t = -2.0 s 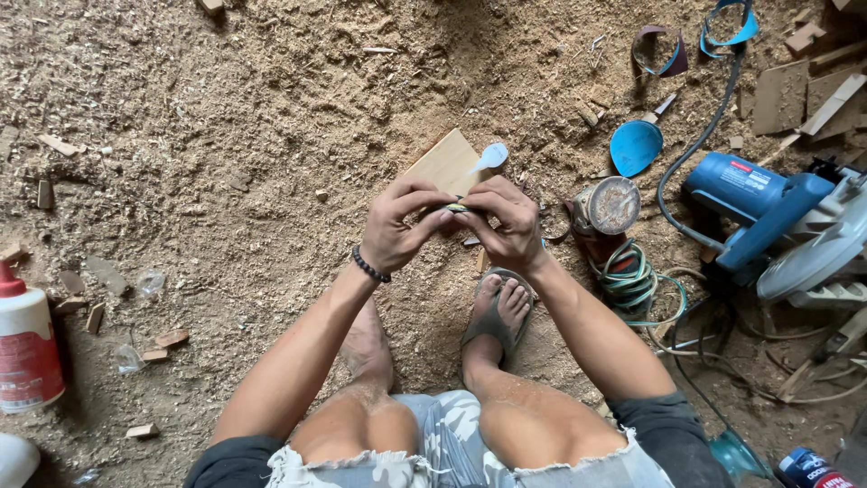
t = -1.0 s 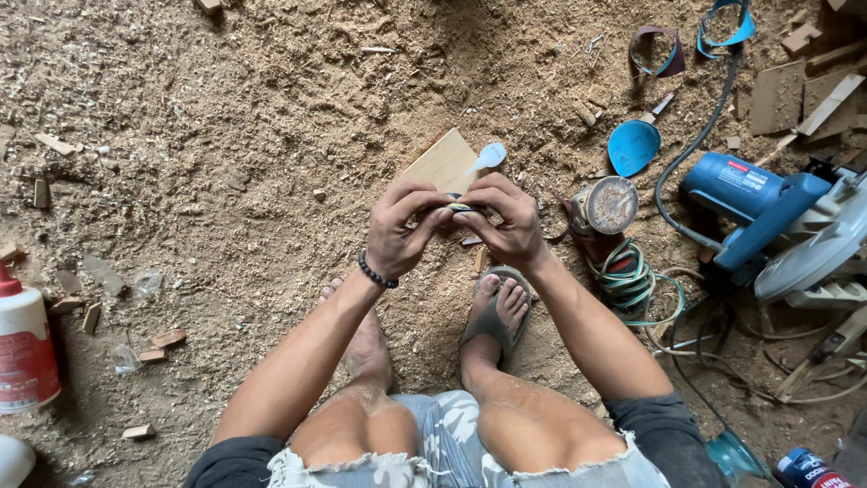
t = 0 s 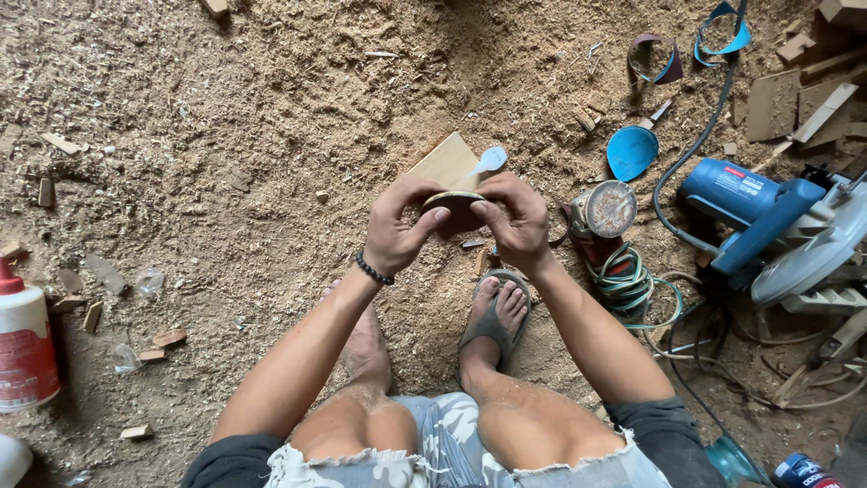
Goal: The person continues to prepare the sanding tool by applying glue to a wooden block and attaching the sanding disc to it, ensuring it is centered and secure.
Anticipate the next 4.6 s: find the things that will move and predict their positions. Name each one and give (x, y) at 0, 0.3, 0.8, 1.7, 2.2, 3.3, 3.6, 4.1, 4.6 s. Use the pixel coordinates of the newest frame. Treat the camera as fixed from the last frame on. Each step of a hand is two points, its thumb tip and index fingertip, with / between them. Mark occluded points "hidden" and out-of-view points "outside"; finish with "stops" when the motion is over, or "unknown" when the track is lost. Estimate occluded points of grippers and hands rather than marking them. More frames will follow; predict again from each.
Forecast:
black backing pad with maroon sanding disc attached: (455, 211) (463, 222) (454, 229) (437, 220) (440, 210) (451, 216) (459, 227) stops
small translucent white glue bottle: (492, 160) (492, 160) (492, 160) (477, 127) stops
left hand: (444, 209)/(442, 191) (454, 214)/(451, 202) (451, 212)/(447, 207) (419, 196)/(426, 203) (430, 185)/(431, 188) (441, 210)/(432, 223) (453, 218)/(441, 232) (455, 218)/(441, 228) (446, 216)/(426, 234)
right hand: (477, 201)/(473, 196) (470, 195)/(470, 195) (451, 200)/(453, 208) (482, 126)/(471, 116) (447, 194)/(447, 188) (446, 182)/(452, 195) (443, 176)/(465, 197) (444, 166)/(468, 192) (443, 168)/(466, 194)

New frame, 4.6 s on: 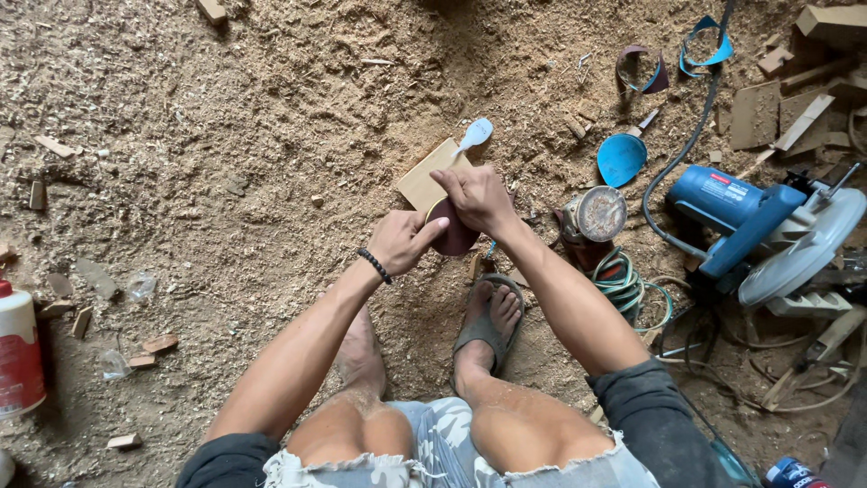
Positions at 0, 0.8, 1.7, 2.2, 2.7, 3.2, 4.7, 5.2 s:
black backing pad with maroon sanding disc attached: (452, 226) (451, 219) (446, 204) (450, 206) (449, 192) (456, 208) (443, 184) (443, 177)
left hand: (442, 221)/(422, 239) (441, 222)/(426, 234) (444, 214)/(430, 231) (437, 209)/(417, 225) (443, 211)/(426, 233) (446, 220)/(427, 235) (419, 191)/(418, 170) (418, 184)/(426, 174)
right hand: (439, 174)/(461, 200) (444, 165)/(464, 190) (443, 139)/(459, 172) (435, 146)/(459, 177) (453, 129)/(463, 171) (443, 143)/(466, 173) (446, 192)/(458, 174) (448, 194)/(456, 169)

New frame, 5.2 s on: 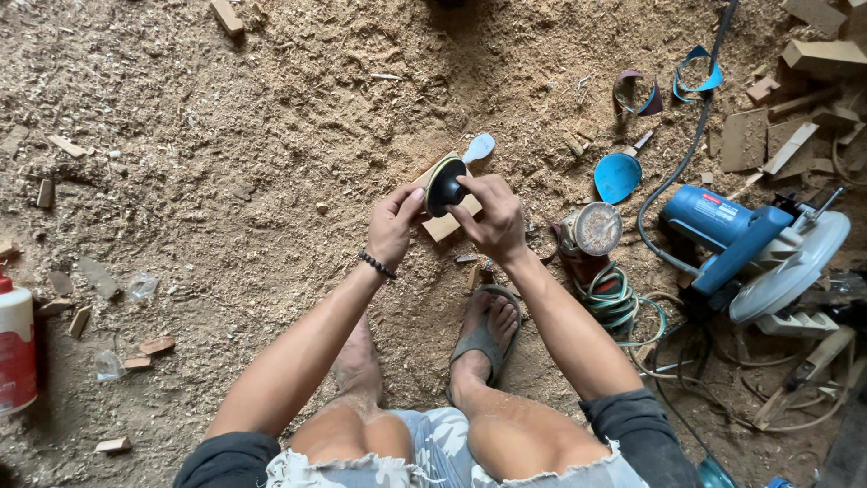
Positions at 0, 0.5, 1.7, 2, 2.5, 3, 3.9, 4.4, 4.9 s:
black backing pad with maroon sanding disc attached: (446, 187) (447, 189) (450, 207) (452, 214) (448, 211) (530, 144) (527, 131) stops
maroon sanding disc with blue back: (618, 178) (618, 178) (618, 178) (618, 178) (618, 178) (618, 178) (618, 172) (640, 182) (476, 230)
left hand: (421, 193)/(428, 184) (428, 194)/(432, 182) (432, 203)/(431, 193) (437, 207)/(435, 195) (434, 204)/(432, 193) (443, 207)/(442, 186) (453, 218)/(458, 202) (457, 220)/(461, 202) (476, 218)/(470, 208)
right hand: (450, 203)/(459, 179) (448, 205)/(458, 177) (465, 194)/(465, 192) (464, 198)/(464, 195) (461, 203)/(461, 203) (548, 146)/(546, 147) (601, 187)/(618, 176) (652, 182)/(648, 180) (582, 215)/(588, 200)

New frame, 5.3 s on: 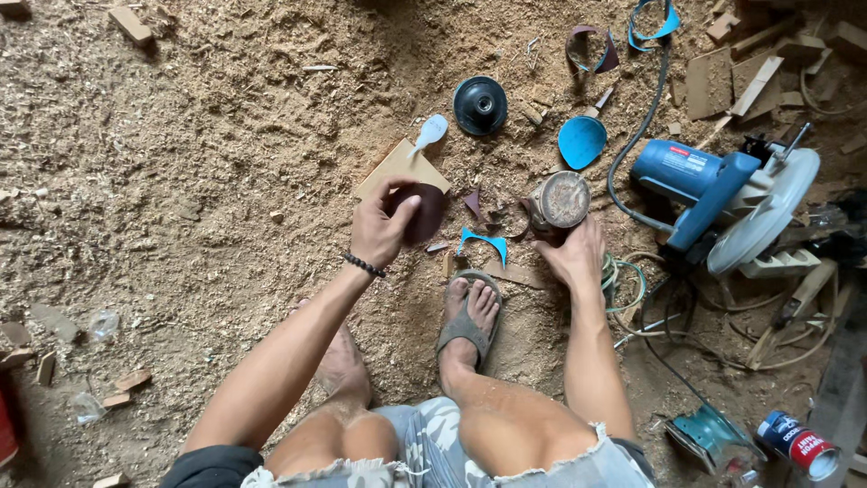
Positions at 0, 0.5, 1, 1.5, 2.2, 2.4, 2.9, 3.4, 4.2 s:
maroon sanding disc with blue back: (417, 213) (393, 199) (393, 212) (396, 222) (379, 195) (387, 199) (327, 180) (350, 193) (383, 193)
red angle grinder wrapped in green cord: (566, 247) (548, 249) (490, 254) (484, 256) (469, 274) (466, 274) (467, 255) stops
worn backing pad with glue-stained face: (564, 199) (571, 191) (502, 182) (492, 179) (444, 203) (436, 207) (413, 207) (417, 246) (473, 189)
left hand: (414, 199)/(412, 184) (414, 219)/(407, 216) (401, 214)/(395, 180) (388, 213)/(389, 201) (387, 210)/(358, 175) (389, 208)/(378, 195) (336, 185)/(320, 179) (356, 190)/(344, 186) (425, 226)/(421, 202)
right hand: (532, 245)/(580, 211) (524, 246)/(559, 219) (468, 254)/(478, 215) (484, 254)/(463, 227) (467, 288)/(445, 230) (458, 310)/(432, 240) (432, 272)/(436, 239) (443, 256)/(444, 240) (451, 279)/(464, 221)

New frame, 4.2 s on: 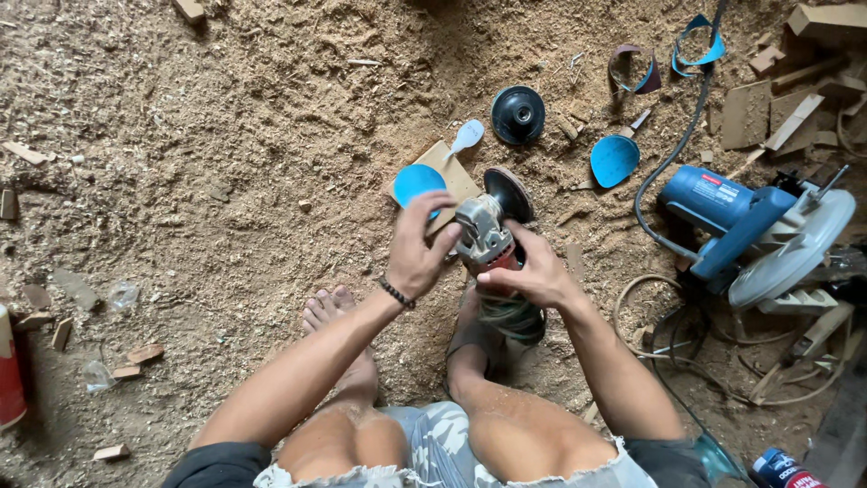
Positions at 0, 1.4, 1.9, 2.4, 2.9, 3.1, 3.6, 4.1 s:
red angle grinder wrapped in green cord: (501, 264) (457, 295) (456, 295) (448, 298) (447, 297) (447, 297) (445, 293) (446, 288)
worn backing pad with glue-stained face: (508, 197) (489, 215) (493, 207) (489, 214) (491, 210) (494, 214) (493, 217) (476, 222)
left hand: (460, 229)/(456, 204) (450, 235)/(454, 219) (440, 225)/(452, 193) (434, 230)/(451, 193) (432, 232)/(448, 196) (432, 231)/(448, 197) (432, 228)/(447, 193) (428, 218)/(440, 196)
right hand: (479, 284)/(495, 227) (494, 179)/(469, 181) (557, 245)/(532, 167) (509, 260)/(489, 160) (535, 170)/(485, 155) (536, 238)/(490, 140) (508, 245)/(479, 156) (458, 244)/(462, 197)

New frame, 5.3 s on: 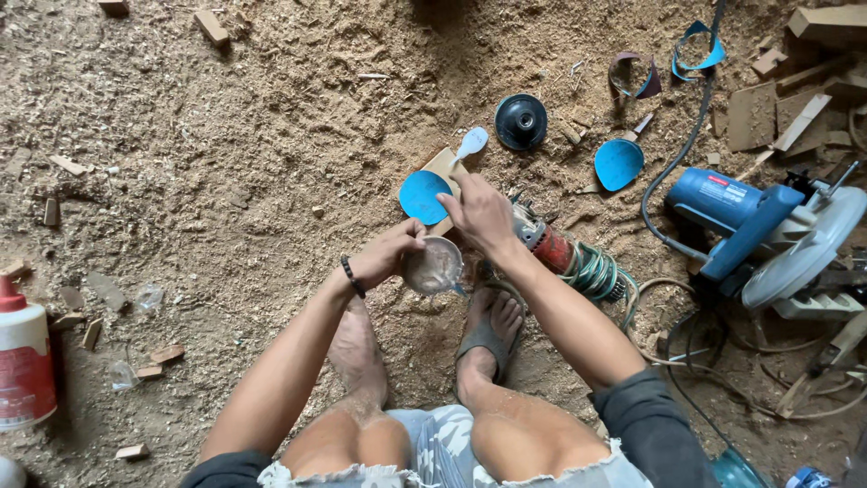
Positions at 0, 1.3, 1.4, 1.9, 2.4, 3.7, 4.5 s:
maroon sanding disc with blue back: (425, 197) (489, 196) (503, 168) (428, 220) (442, 201) stops
worn backing pad with glue-stained face: (432, 266) (398, 199) (404, 203) (421, 212) (433, 207) (443, 210) (442, 204)
left hand: (424, 243)/(426, 244) (364, 175)/(406, 161) (369, 176)/(413, 164) (380, 185)/(421, 172) (404, 186)/(433, 173) (430, 204)/(419, 182) (418, 202)/(415, 190)
right hand: (439, 198)/(450, 179) (488, 200)/(496, 200) (509, 187)/(522, 190) (414, 259)/(417, 217) (460, 218)/(438, 202) (453, 201)/(460, 203) (467, 207)/(472, 192)

